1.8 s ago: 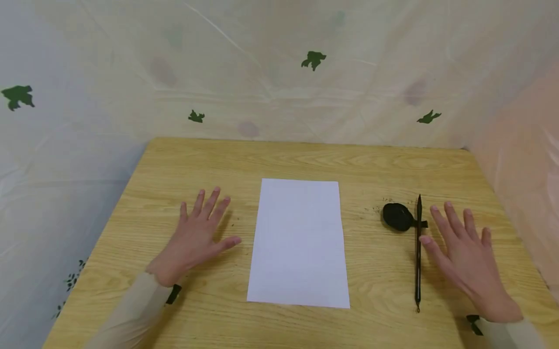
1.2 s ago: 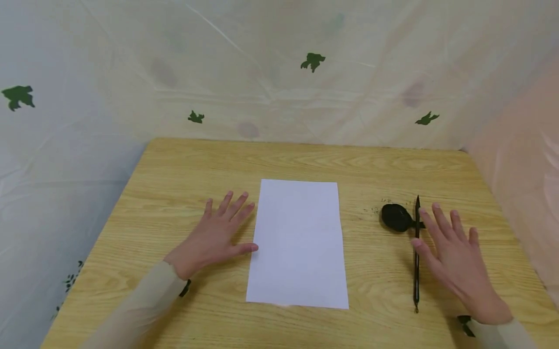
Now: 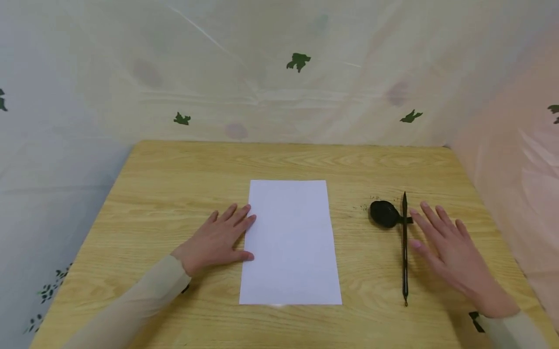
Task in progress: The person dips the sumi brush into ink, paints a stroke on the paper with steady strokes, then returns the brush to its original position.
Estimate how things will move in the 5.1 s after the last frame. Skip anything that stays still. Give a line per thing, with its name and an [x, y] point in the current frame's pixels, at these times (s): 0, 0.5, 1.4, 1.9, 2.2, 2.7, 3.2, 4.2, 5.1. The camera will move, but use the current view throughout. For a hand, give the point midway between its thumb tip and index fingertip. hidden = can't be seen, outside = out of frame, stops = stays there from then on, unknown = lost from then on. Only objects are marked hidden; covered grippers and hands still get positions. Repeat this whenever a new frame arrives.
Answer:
black sumi brush: [405, 247] [405, 247] [405, 247] [405, 247] [404, 247] [402, 244] [407, 237] [450, 222] [456, 194]
right hand: [412, 226] [409, 234] [407, 242] [404, 247] [404, 248] [405, 246] [411, 240] [435, 211] [447, 193]

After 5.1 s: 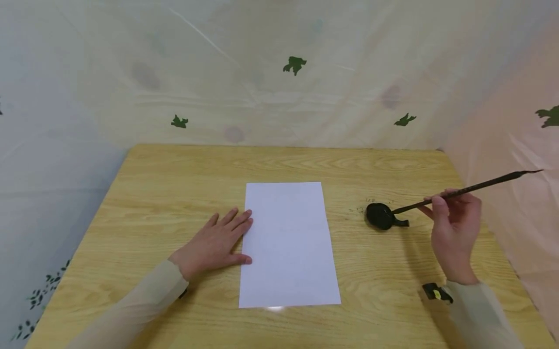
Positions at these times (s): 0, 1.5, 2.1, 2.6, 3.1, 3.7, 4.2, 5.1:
black sumi brush: [450, 195] [437, 190] [436, 188] [443, 189] [446, 191] [441, 191] [442, 191] [449, 192]
right hand: [441, 195] [430, 189] [427, 188] [435, 187] [436, 189] [433, 191] [434, 191] [437, 192]

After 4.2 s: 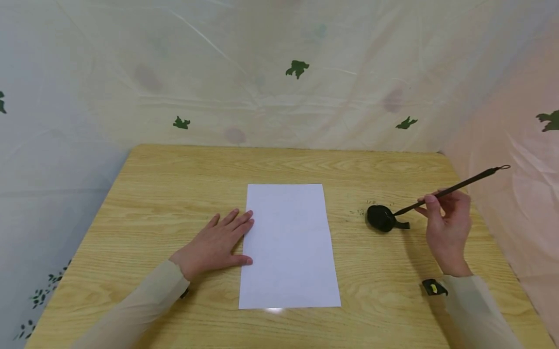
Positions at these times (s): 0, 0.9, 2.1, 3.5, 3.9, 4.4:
black sumi brush: [443, 193] [449, 195] [446, 195] [434, 199] [407, 201] [372, 201]
right hand: [435, 193] [438, 194] [436, 194] [420, 196] [389, 201] [357, 202]

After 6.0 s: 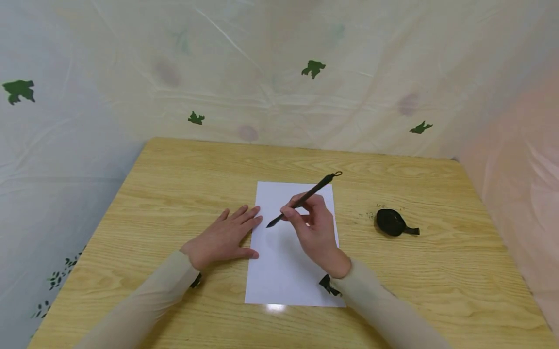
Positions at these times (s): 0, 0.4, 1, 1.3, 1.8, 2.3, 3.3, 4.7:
black sumi brush: hidden [286, 204] [277, 205] [275, 204] [272, 204] [272, 205] [272, 203] [277, 205]

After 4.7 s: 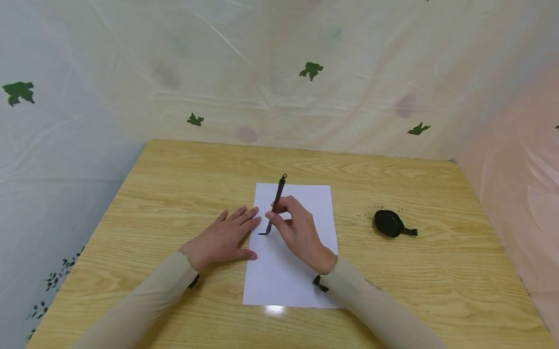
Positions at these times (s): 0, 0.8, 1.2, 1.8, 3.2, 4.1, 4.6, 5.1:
black sumi brush: [275, 206] [280, 205] [282, 205] [284, 205] [290, 205] [295, 205] [297, 206] [300, 206]
right hand: [271, 212] [275, 211] [276, 211] [278, 211] [284, 212] [289, 212] [291, 212] [293, 212]

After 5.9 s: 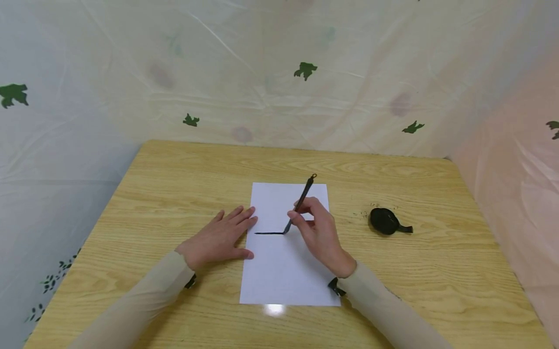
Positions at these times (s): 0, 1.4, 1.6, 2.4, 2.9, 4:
black sumi brush: [300, 205] [305, 206] [306, 206] [310, 206] [313, 206] [317, 206]

